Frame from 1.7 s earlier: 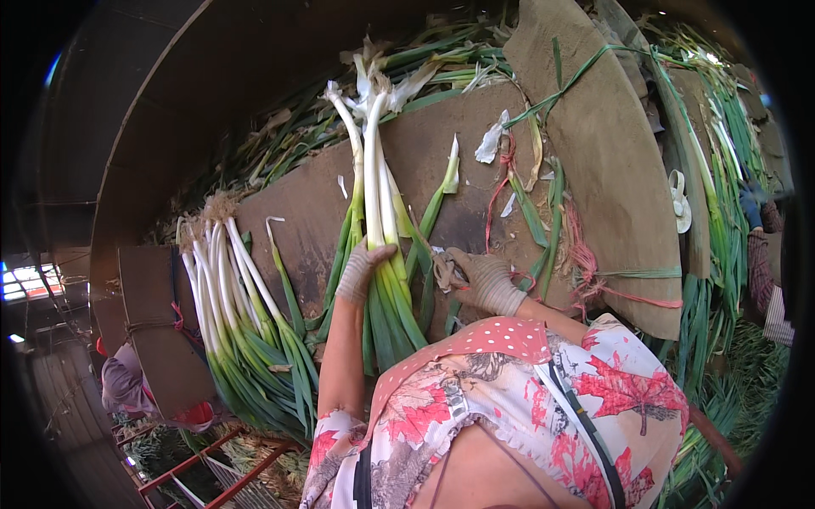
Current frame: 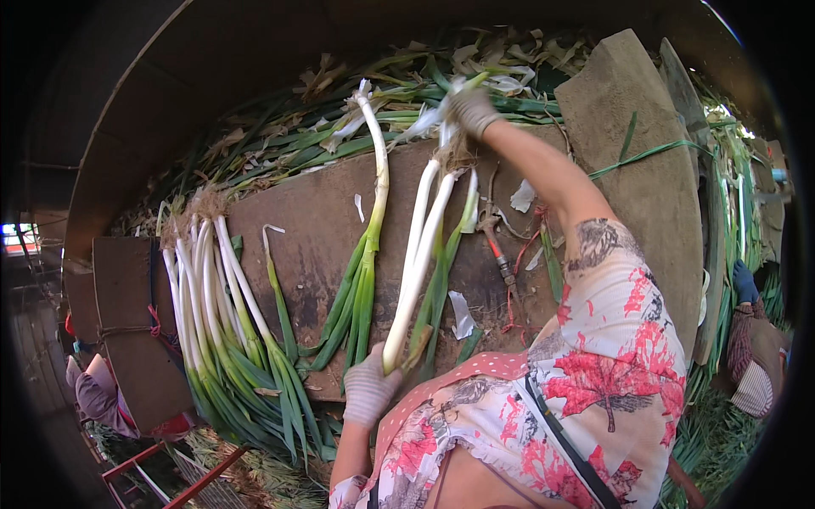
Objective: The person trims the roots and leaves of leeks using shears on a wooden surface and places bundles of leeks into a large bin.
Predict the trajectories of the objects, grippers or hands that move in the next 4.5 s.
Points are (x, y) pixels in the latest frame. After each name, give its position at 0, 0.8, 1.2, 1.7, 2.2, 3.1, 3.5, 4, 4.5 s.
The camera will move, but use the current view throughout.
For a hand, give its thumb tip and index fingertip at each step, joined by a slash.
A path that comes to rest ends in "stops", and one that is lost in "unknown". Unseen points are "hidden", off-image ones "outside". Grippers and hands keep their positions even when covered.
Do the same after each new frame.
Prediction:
red-handled shears: (493, 239) (490, 235) (490, 246) (425, 329) (397, 213) (395, 187) (441, 260) (430, 296) (430, 296)
pair of leeks: (407, 305) (160, 366) hidden hidden hidden hidden hidden hidden hidden
curved leek: (373, 235) (373, 235) (369, 243) (381, 283) (386, 274) (365, 265) (377, 299) (394, 386) (172, 450)
left hand: (399, 373)/(384, 350) (184, 390)/(163, 373) (379, 257)/(363, 247) (386, 291)/(378, 273) (392, 295)/(379, 274) (374, 276)/(371, 267) (387, 317)/(377, 293) (400, 407)/(404, 384) (198, 454)/(180, 438)
right hand: (453, 107)/(458, 103) (483, 250)/(497, 213) (492, 269)/(505, 225) (447, 347)/(435, 301) (408, 230)/(412, 190) (404, 215)/(406, 187) (437, 277)/(447, 231) (434, 123)/(416, 133) (440, 140)/(447, 122)

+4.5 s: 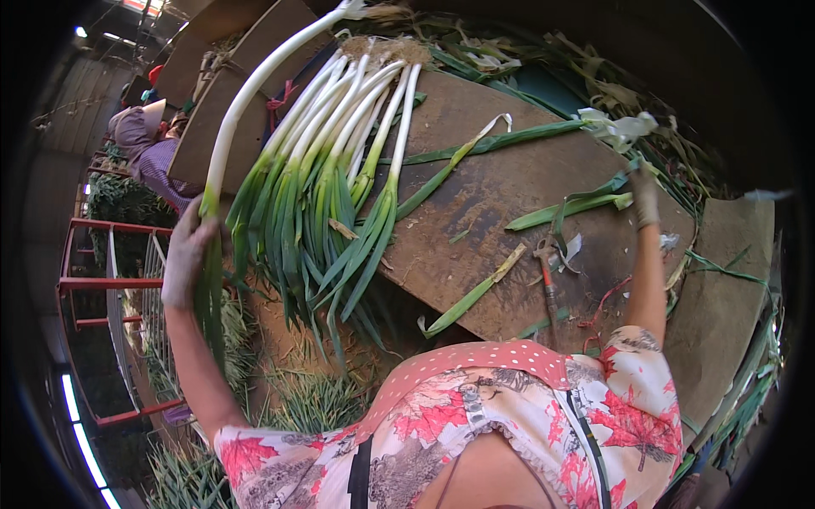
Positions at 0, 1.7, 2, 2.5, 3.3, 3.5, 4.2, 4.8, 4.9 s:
large bundle of unpeeled leeks: hidden outside outside outside outside outside (297, 465) (399, 324) (394, 328)
red plastic tie string: hidden hidden hidden hidden hidden hidden outside (354, 424) (356, 433)
left hand: (228, 225)/(219, 199) (337, 370)/(326, 359) outside outside outside outside (271, 484)/(267, 469) (424, 434)/(432, 422) (428, 444)/(439, 432)
right hand: (624, 166)/(633, 161) (479, 181)/(483, 155) (325, 342)/(304, 324) outside outside outside (405, 309)/(387, 298) (481, 226)/(497, 204) (472, 259)/(492, 234)

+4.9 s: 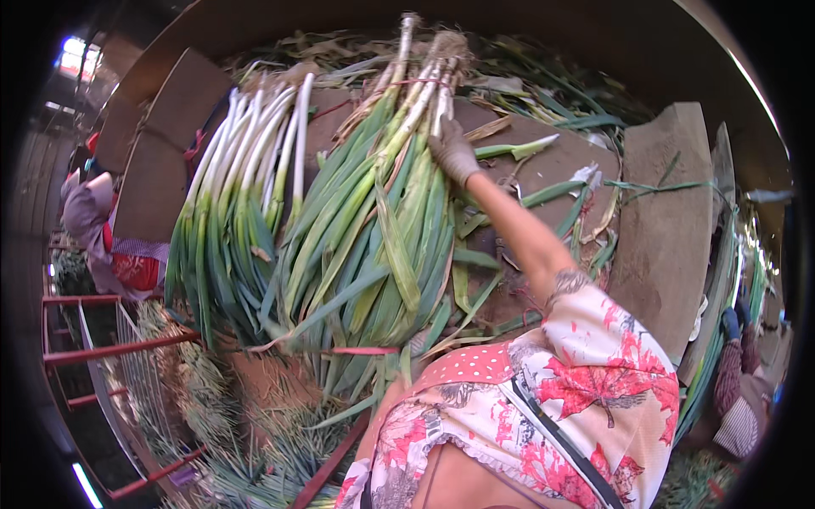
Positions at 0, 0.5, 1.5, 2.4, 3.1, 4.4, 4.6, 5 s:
large bundle of unpeeled leeks: (376, 216) (353, 196) stops
small knife: hidden hidden (586, 152) (374, 274) (313, 341) hidden hidden hidden
red plastic tie string: (360, 350) (360, 350) (360, 350) (360, 350) (276, 319) hidden hidden hidden
left hand: (443, 338)/(451, 327) (437, 240)/(447, 222) (379, 83)/(384, 66) unknown
right hand: (432, 139)/(445, 119) (462, 277)/(461, 254) (576, 157)/(587, 150) (400, 280)/(399, 280) (332, 345)/(337, 342) (523, 403)/(545, 395) (470, 323)/(489, 306) (541, 323)/(546, 303)

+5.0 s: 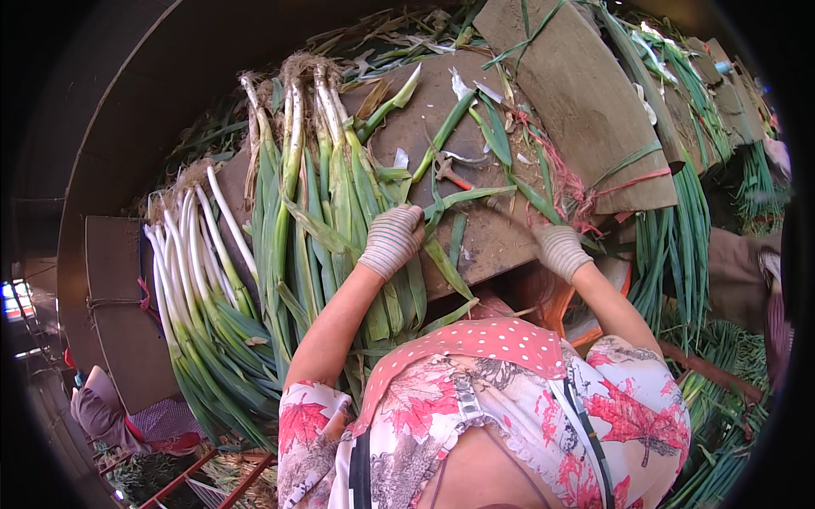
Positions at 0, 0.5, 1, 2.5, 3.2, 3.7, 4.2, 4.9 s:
red-handled shears: (448, 172) (448, 187) (444, 206) hidden hidden hidden (419, 116) (445, 191)
single leek: hidden (362, 155) (395, 167) (360, 178) (208, 247) (121, 341) hidden hidden
single leek: hidden hidden hidden hidden hidden (363, 176) (372, 166) (395, 169)
left hand: (414, 225)/(413, 216) (397, 193)/(367, 171) (395, 174)/(392, 173) (374, 186)/(376, 189) (209, 251)/(215, 245) (123, 328)/(106, 312) (383, 192)/(355, 170) (389, 167)/(374, 159)
right hand: (541, 231)/(534, 212) (464, 210)/(461, 171) (465, 224)/(451, 187) (366, 79)/(363, 86) (322, 149)/(301, 134) (379, 84)/(373, 70) (443, 158)/(444, 115) (463, 216)/(454, 188)

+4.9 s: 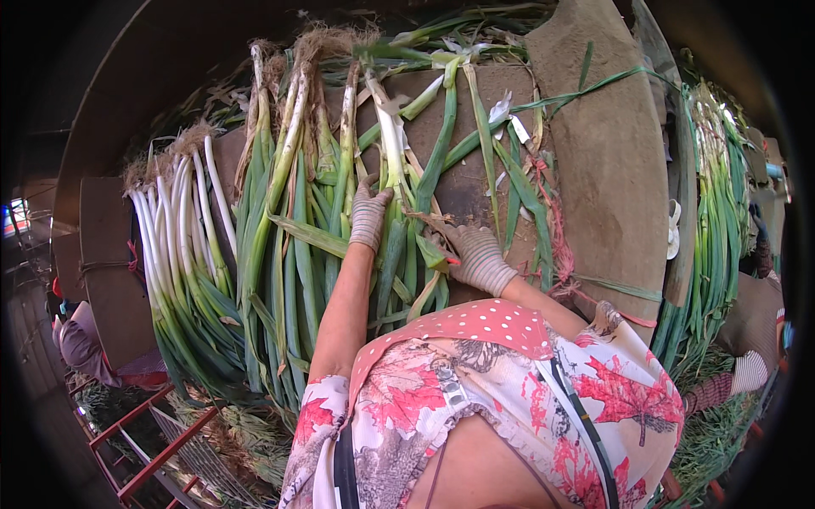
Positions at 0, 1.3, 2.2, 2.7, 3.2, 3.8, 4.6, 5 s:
red-handled shears: (436, 239) (377, 92) (434, 135) (434, 135) (434, 135) (434, 135) (421, 238) (382, 124)
single leek: (397, 191) (402, 187) (374, 196) (171, 232) (178, 271) (210, 254) hidden hidden
left hand: (391, 190)/(379, 173) (393, 198)/(390, 177) (378, 179)/(386, 184) (186, 227)/(214, 218) (182, 276)/(194, 267) (358, 215)/(350, 187) (386, 217)/(371, 192) (393, 212)/(373, 193)
right hand: (448, 264)/(448, 231) (398, 117)/(408, 108) (367, 74)/(368, 81) outside (337, 160)/(331, 131) (452, 174)/(463, 138) (440, 266)/(432, 223) (395, 141)/(401, 115)

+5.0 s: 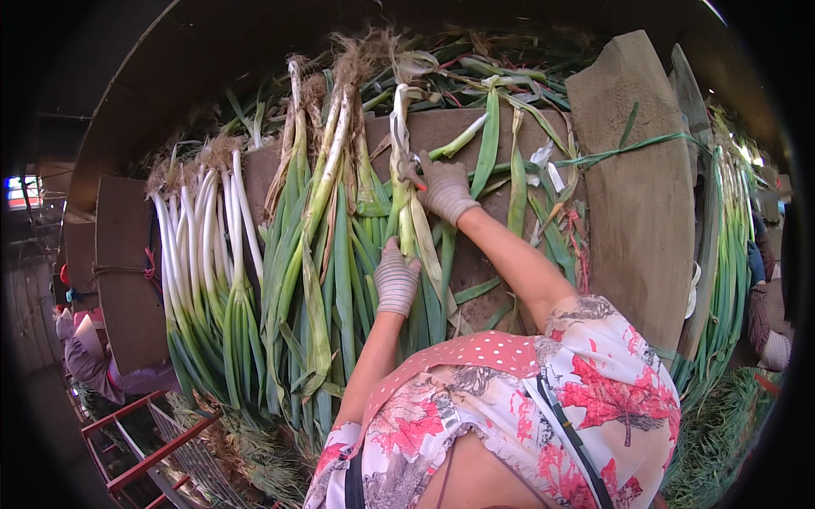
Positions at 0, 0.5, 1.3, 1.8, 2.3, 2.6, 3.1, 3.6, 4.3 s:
red-handled shears: (410, 176) (416, 170) (447, 206) (445, 205) (450, 272) (449, 296) (448, 282) (445, 261) (419, 191)
single leek: (404, 229) (404, 221) (296, 351) hidden hidden hidden hidden hidden hidden
single leek: hidden hidden hidden (318, 220) (405, 231) (408, 234) (409, 233) (414, 240) (406, 233)
left hand: (414, 261)/(394, 239) (415, 258)/(394, 232) (295, 385)/(293, 366) (306, 240)/(295, 224) (402, 257)/(388, 234) (402, 251)/(390, 230) (403, 254)/(395, 223) (403, 254)/(403, 230) (406, 238)/(411, 232)
right hand: (421, 185)/(427, 156) (428, 189)/(432, 150) (504, 12)/(504, 17) (456, 222)/(465, 188) (462, 292)/(459, 242) (464, 316)/(456, 267) (468, 302)/(455, 254) (466, 279)/(456, 234) (424, 203)/(429, 172)

